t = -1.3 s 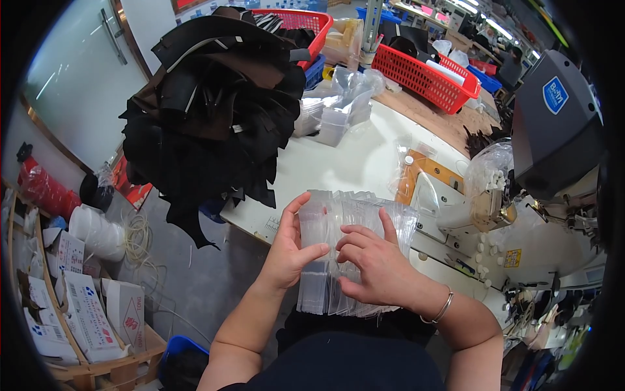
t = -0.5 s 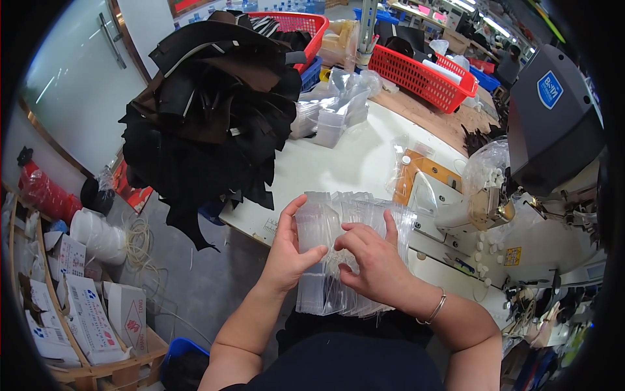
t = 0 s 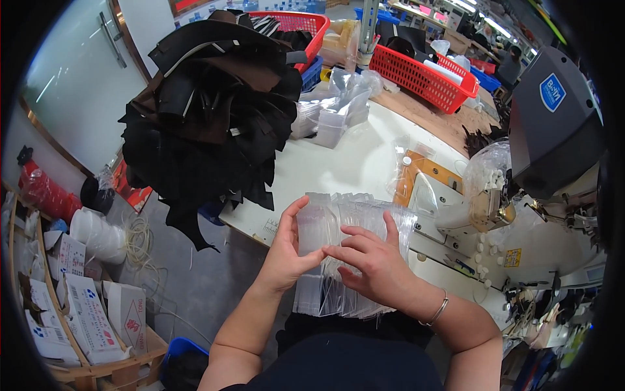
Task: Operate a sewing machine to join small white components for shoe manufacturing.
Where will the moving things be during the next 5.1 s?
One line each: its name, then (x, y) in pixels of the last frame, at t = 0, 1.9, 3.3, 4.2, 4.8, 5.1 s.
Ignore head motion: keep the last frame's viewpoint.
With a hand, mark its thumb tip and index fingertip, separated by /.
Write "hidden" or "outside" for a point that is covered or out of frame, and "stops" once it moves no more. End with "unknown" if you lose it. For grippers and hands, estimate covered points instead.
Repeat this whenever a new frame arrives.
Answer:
right hand: (346, 272)/(330, 253) (345, 275)/(352, 259) (336, 249)/(341, 244) (337, 248)/(341, 243) (341, 246)/(337, 229) (345, 252)/(343, 242)

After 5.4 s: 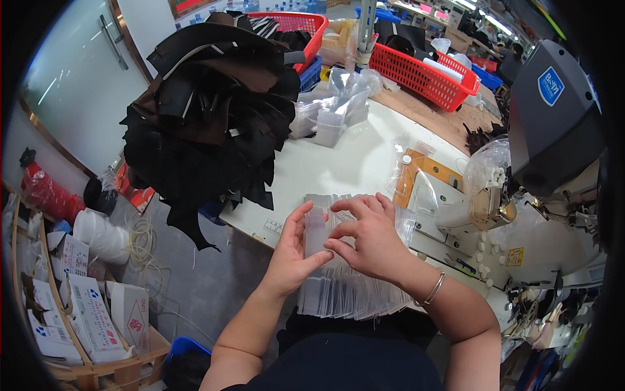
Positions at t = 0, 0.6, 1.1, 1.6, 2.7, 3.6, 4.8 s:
stack of clear plastic strips: (350, 260) (348, 261) (347, 261) (346, 261) (354, 257) (347, 208) (351, 185)
left hand: (331, 256)/(312, 202) (330, 257)/(313, 204) (326, 252)/(313, 205) (321, 251)/(310, 204) (319, 256)/(299, 205) (344, 185)/(395, 117) (323, 179)/(309, 129)
right hand: (333, 246)/(337, 241) (332, 246)/(335, 242) (332, 247)/(334, 242) (330, 243)/(333, 242) (384, 269)/(386, 246) (369, 210)/(335, 199) (402, 181)/(373, 176)

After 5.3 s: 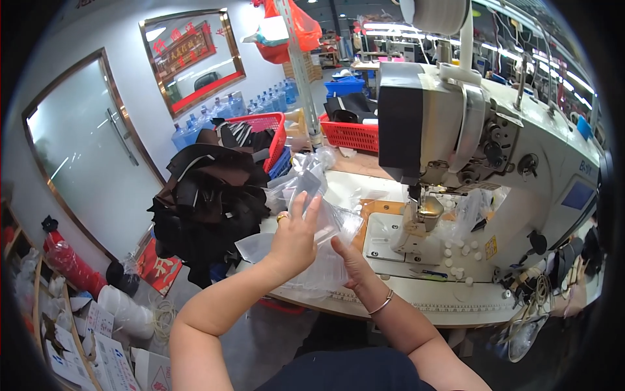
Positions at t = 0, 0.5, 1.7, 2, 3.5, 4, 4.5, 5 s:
stack of clear plastic strips: (317, 254) (323, 253) (349, 251) (305, 223) (297, 246) stops
smaller bunch of clear plastic strips: hidden (261, 184) (349, 165) stops
left hand: (307, 238)/(315, 197) (271, 195)/(275, 161) (336, 247)/(327, 199) (311, 254)/(302, 219) (281, 243)/(277, 241) (316, 250)/(315, 220) (335, 260)/(340, 239) (257, 261)/(267, 261)
right hand: (333, 237)/(320, 231) (347, 252)/(331, 250) (367, 247)/(347, 246) (310, 230)/(307, 204) (369, 301)/(369, 285) (379, 273)/(361, 269) (360, 263)/(347, 257) (320, 278)/(325, 263)

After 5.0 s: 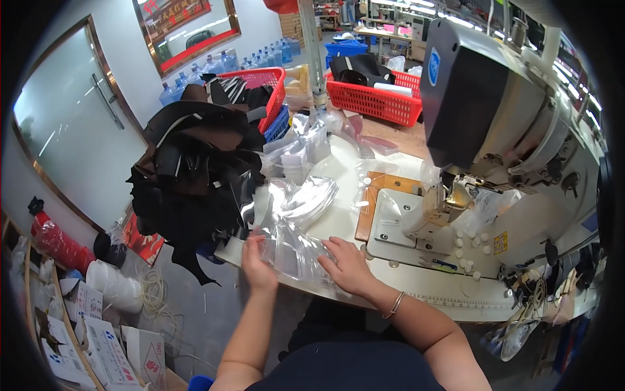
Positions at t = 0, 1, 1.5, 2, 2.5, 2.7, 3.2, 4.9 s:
small white thread bobbin: hidden hidden hidden hidden hidden (473, 244) (477, 242) (382, 276)
left hand: (249, 239)/(260, 239) (355, 285)/(360, 272) (354, 266)/(357, 250) (381, 280)/(390, 262) (385, 275)/(392, 256) (376, 276)/(383, 256) (380, 274)/(385, 260) (379, 279)/(384, 265)
right hand: (320, 260)/(325, 242) (391, 276)/(360, 265) (413, 289)/(402, 280) (476, 265)/(476, 260) (489, 243)/(490, 240) (477, 244)/(478, 242) (482, 248)/(480, 245) (390, 276)/(385, 275)

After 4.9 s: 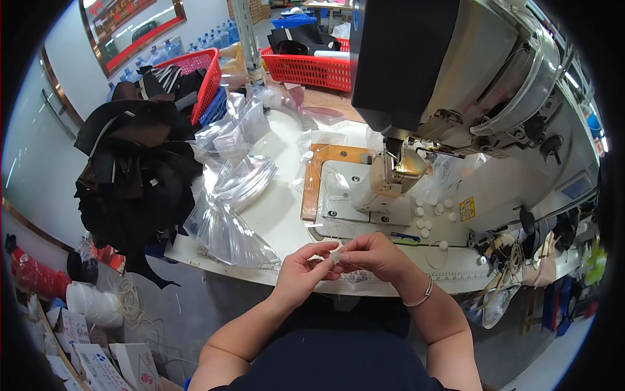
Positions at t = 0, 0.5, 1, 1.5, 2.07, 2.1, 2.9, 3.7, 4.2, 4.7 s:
small white thread bobbin: (335, 257) (335, 256) (336, 256) (338, 264) (339, 263) (339, 263) (336, 262) (340, 265) (357, 235) (376, 198)
left hand: (331, 261)/(336, 245) (332, 260)/(336, 245) (330, 260)/(336, 246) (334, 267)/(340, 255) (334, 266)/(340, 251) (334, 266)/(340, 251) (334, 266)/(338, 250) (336, 265)/(339, 253) (345, 257)/(342, 254) (368, 196)/(366, 197)
right hand: (344, 256)/(339, 256) (348, 259)/(339, 255) (345, 258)/(340, 256) (347, 265)/(341, 264) (346, 262)/(345, 264) (346, 262)/(345, 264) (344, 261)/(342, 262) (344, 266)/(344, 265) (375, 257)/(395, 223) (390, 209)/(401, 194)

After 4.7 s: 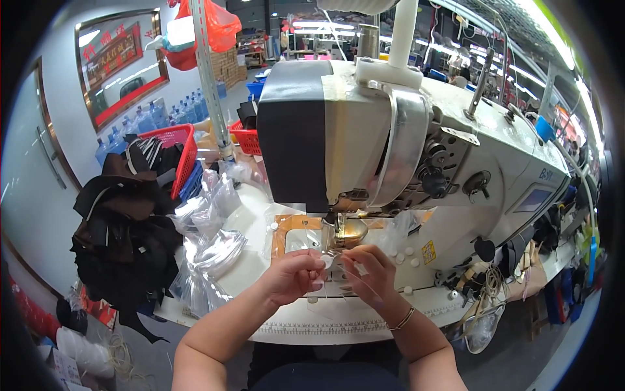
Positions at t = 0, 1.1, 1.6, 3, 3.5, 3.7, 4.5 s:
left hand: (318, 260)/(318, 261) (334, 231)/(335, 223) (328, 232)/(332, 225) (331, 232)/(328, 235) (330, 233)/(326, 239) (332, 245)/(328, 257) (332, 236)/(334, 218)
right hand: (343, 269)/(348, 255) (376, 231)/(367, 222) (375, 228)/(368, 215) (373, 240)/(361, 230) (367, 254)/(363, 239) (363, 252)/(356, 244) (372, 243)/(360, 236)

